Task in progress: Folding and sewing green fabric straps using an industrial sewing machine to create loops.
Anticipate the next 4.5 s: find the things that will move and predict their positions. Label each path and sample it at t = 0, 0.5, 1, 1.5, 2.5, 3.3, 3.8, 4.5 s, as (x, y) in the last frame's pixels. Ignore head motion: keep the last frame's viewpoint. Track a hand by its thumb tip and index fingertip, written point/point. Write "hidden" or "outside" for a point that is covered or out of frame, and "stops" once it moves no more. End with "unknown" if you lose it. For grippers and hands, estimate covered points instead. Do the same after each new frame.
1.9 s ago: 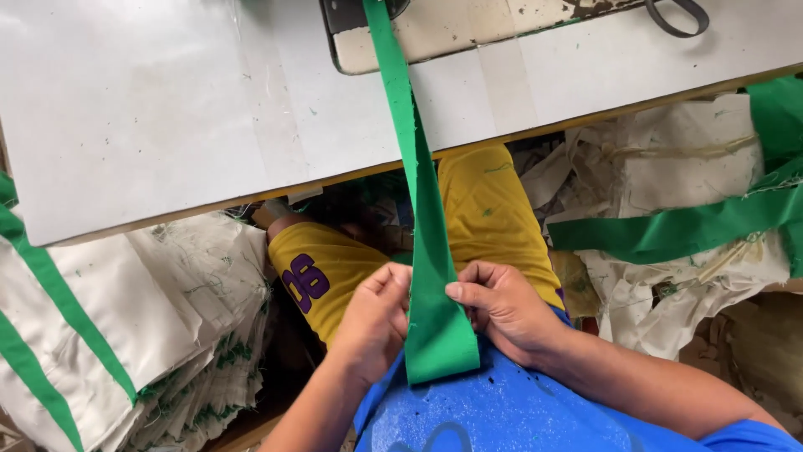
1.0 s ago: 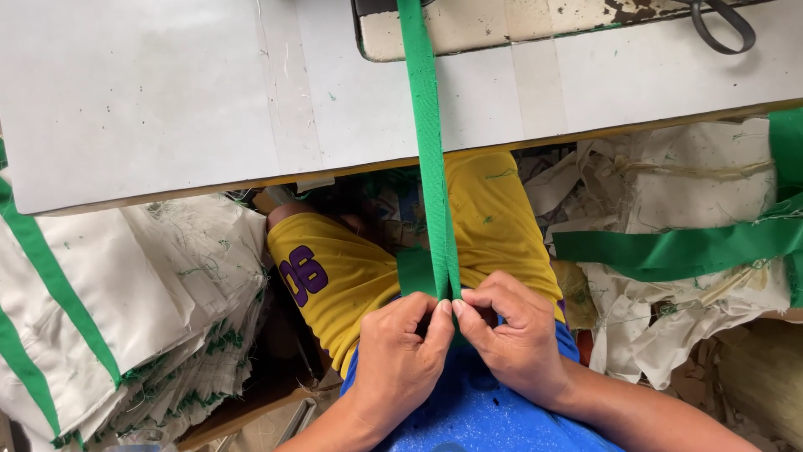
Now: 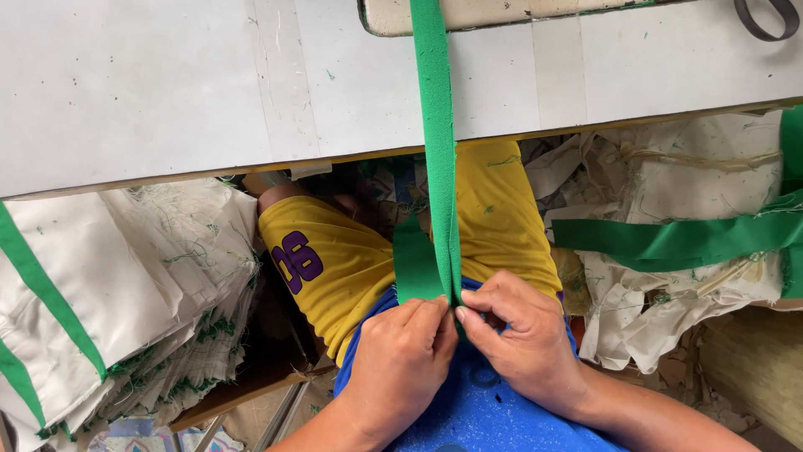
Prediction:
green fabric strap: (443, 201) (433, 202) (439, 184) (447, 109) (446, 199) (438, 105) (445, 134) (443, 129)
left hand: (449, 311)/(441, 322) (453, 318)/(439, 312) (440, 317)/(434, 306) (445, 169)/(420, 186) (447, 158)/(433, 177) (454, 189)/(434, 203) (434, 67)/(421, 73) (427, 49)/(404, 67)
right hand: (459, 311)/(459, 299) (466, 329)/(432, 299) (457, 312)/(442, 291) (466, 294)/(453, 289) (474, 292)/(462, 285) (470, 296)/(457, 289) (462, 293)/(454, 287) (472, 283)/(473, 291)

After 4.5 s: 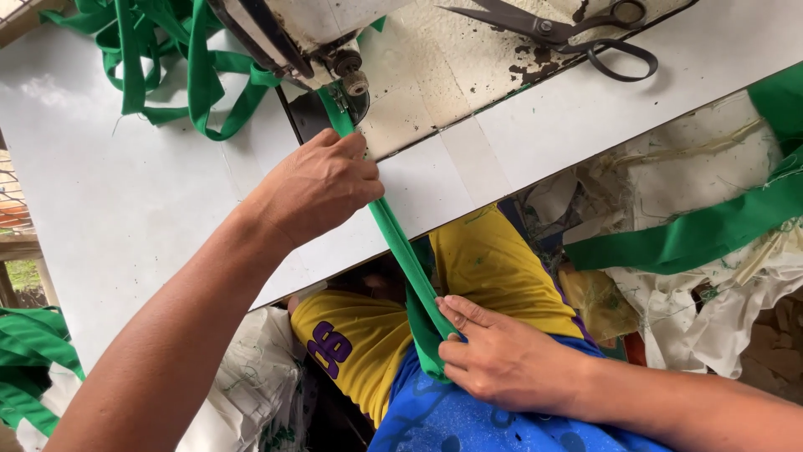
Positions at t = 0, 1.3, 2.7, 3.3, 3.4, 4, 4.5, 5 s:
green fabric strap: (393, 235) (391, 246) (396, 247) (397, 254) (396, 256) (386, 239) (368, 191) (370, 202)
left hand: (364, 180)/(349, 201) (376, 243)/(374, 207) (387, 226)/(385, 205) (396, 230)/(368, 190) (397, 229)/(371, 193) (393, 213)/(368, 190) (369, 150)/(347, 121) (340, 167)/(350, 170)
right hand: (454, 354)/(463, 358) (445, 374)/(431, 365) (450, 360)/(451, 355) (443, 369)/(431, 360) (443, 367)/(432, 360) (429, 346)/(421, 345) (396, 273)/(389, 271) (408, 268)/(392, 263)

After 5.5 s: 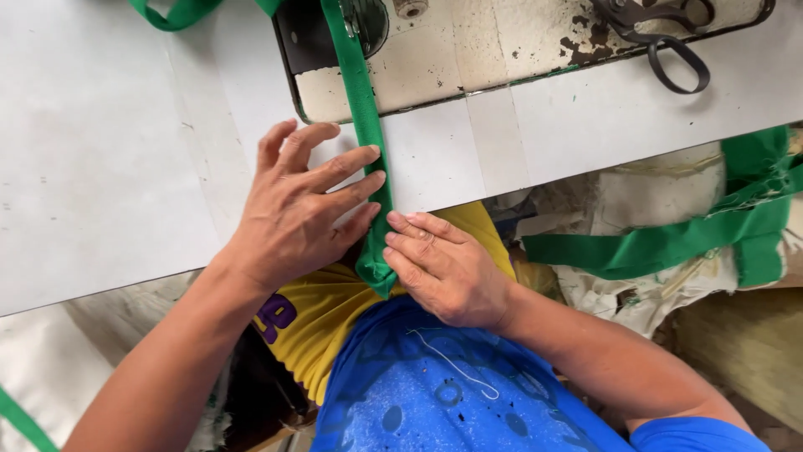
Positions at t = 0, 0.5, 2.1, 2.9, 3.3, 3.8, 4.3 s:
green fabric strap: (374, 163) (359, 117) (366, 195) (386, 223) (393, 222) (402, 262) (390, 273)
left hand: (380, 197)/(379, 181) (373, 125)/(358, 107) (383, 260)/(383, 246) (412, 333)/(390, 325) (411, 337)/(408, 348) (414, 373)/(411, 397) (411, 393)/(403, 419)
right hand: (398, 268)/(386, 252) (380, 188)/(369, 180) (392, 296)/(402, 307) (421, 317)/(406, 322) (422, 324)/(425, 325) (434, 361)/(441, 371) (424, 401)/(427, 401)

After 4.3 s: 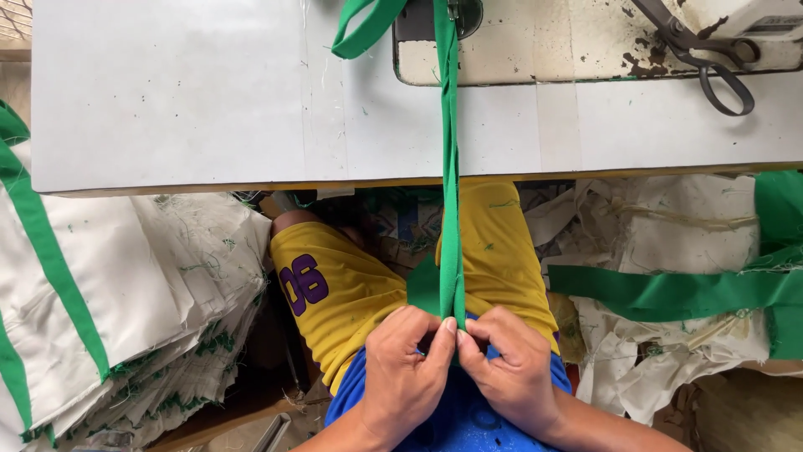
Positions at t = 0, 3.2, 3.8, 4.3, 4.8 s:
green fabric strap: (450, 207) (451, 190) (462, 229) (461, 235) (459, 235)
left hand: (450, 319)/(437, 345) (453, 341)/(454, 345) (453, 353)/(452, 366) stops

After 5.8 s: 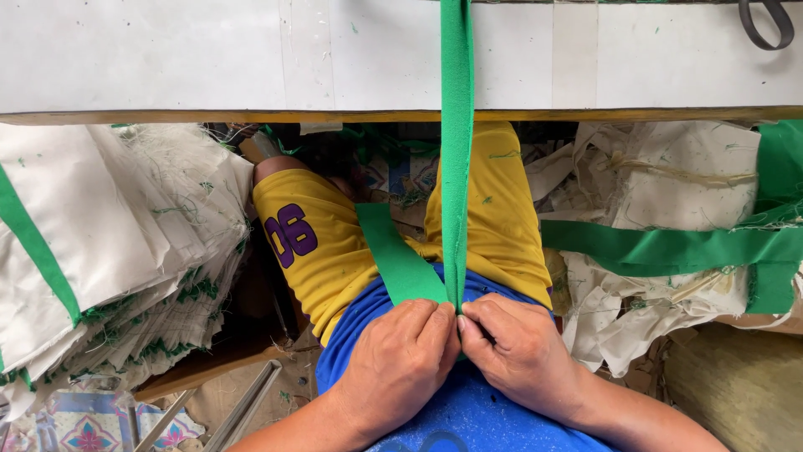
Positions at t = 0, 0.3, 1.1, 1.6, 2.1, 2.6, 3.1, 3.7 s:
green fabric strap: (455, 182) (454, 180) (461, 139) (459, 108) (456, 98) (460, 96) (461, 114) (456, 119)
left hand: (453, 318)/(444, 327) (455, 322)/(447, 316) (435, 315)/(439, 299) (449, 190)/(428, 205) (466, 192)/(444, 195) (450, 175)/(440, 188) (461, 226)/(449, 221) (454, 223)/(451, 228)
right hand: (461, 316)/(465, 324) (461, 325)/(452, 316) (453, 313)/(446, 298) (468, 300)/(450, 296) (465, 296)/(453, 296) (482, 306)/(466, 295) (488, 323)/(464, 302) (473, 309)/(464, 305)

